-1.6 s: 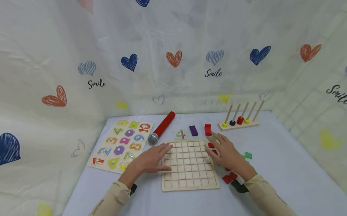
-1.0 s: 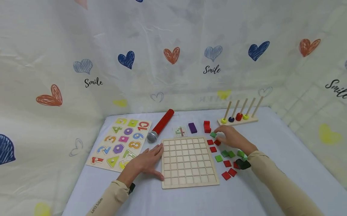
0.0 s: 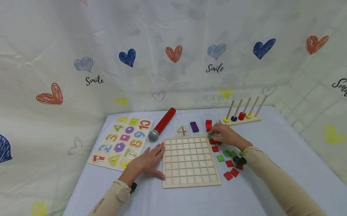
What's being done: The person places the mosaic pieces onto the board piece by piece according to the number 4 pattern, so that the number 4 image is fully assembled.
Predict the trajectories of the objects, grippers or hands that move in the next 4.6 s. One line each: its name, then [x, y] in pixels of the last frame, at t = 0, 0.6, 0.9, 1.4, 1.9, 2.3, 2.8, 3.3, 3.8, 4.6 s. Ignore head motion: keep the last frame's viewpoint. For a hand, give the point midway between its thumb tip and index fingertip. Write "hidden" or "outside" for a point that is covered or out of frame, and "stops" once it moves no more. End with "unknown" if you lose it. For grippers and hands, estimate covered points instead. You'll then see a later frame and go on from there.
green square mosaic tile: [210, 136] [195, 140] [192, 141] stops
green square mosaic tile: [227, 154] [227, 154] [227, 154] [227, 154] [227, 154] [227, 154] [227, 152] [220, 146] [211, 146] [190, 146]
right hand: [216, 137] [200, 141] [198, 142] [196, 143] [205, 141] [215, 144] [228, 157] [223, 150] [215, 148] [195, 149]

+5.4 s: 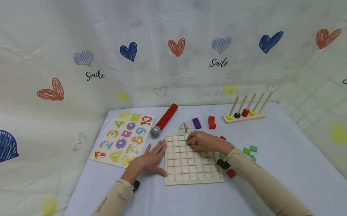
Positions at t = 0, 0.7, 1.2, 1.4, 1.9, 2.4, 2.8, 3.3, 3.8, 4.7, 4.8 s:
light green square mosaic tile: [222, 156] [222, 156] [222, 156] [222, 156] [224, 155] [215, 152] [206, 151] [192, 149] [184, 148] stops
right hand: [195, 146] [213, 152] [223, 157] [226, 158] [226, 158] [218, 155] [210, 153] [197, 151] [188, 152] [189, 153] [190, 152]

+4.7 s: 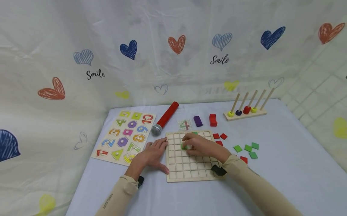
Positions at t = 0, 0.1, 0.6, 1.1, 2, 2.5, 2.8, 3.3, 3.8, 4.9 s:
light green square mosaic tile: [237, 148] [237, 148] hidden hidden [238, 148] [231, 148] [226, 148] [214, 148] [199, 151] [178, 153]
right hand: [190, 151] [192, 150] [204, 148] [221, 148] [239, 154] [234, 152] [229, 152] [217, 151] [203, 155] [183, 156]

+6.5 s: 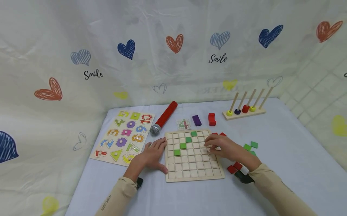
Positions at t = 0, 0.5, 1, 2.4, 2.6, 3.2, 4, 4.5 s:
green square mosaic tile: [254, 145] [254, 145] hidden [241, 146] [235, 148] [206, 155] [179, 160] [177, 159]
right hand: [213, 151] [225, 149] [242, 145] [243, 151] [238, 152] [210, 159] [182, 163] [182, 163]

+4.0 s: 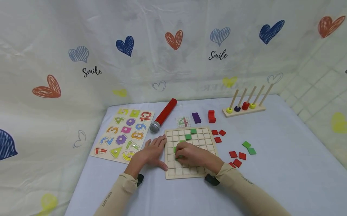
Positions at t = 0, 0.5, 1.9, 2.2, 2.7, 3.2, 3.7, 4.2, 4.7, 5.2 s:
light green square mosaic tile: [247, 145] [247, 145] [247, 145] [247, 145] [244, 144] [230, 151] [221, 152] [207, 151] [192, 156] [185, 155]
right hand: [182, 161] [181, 161] [227, 150] [245, 147] [246, 149] [233, 155] [224, 156] [212, 155] [196, 159] [190, 161]

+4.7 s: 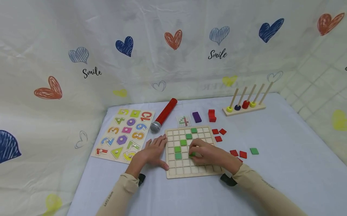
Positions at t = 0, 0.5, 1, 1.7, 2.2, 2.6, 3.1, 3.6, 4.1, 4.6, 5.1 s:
light green square mosaic tile: [192, 155] [185, 155] stops
green square mosaic tile: [254, 151] [254, 151] [254, 151] [254, 151] [254, 151] [254, 151] [255, 150] [255, 151] [242, 152] [226, 152] [206, 155]
right hand: [197, 158] [190, 160] [189, 160] [205, 152] [227, 151] [246, 156] [256, 156] [257, 157] [245, 157] [230, 157] [210, 159]

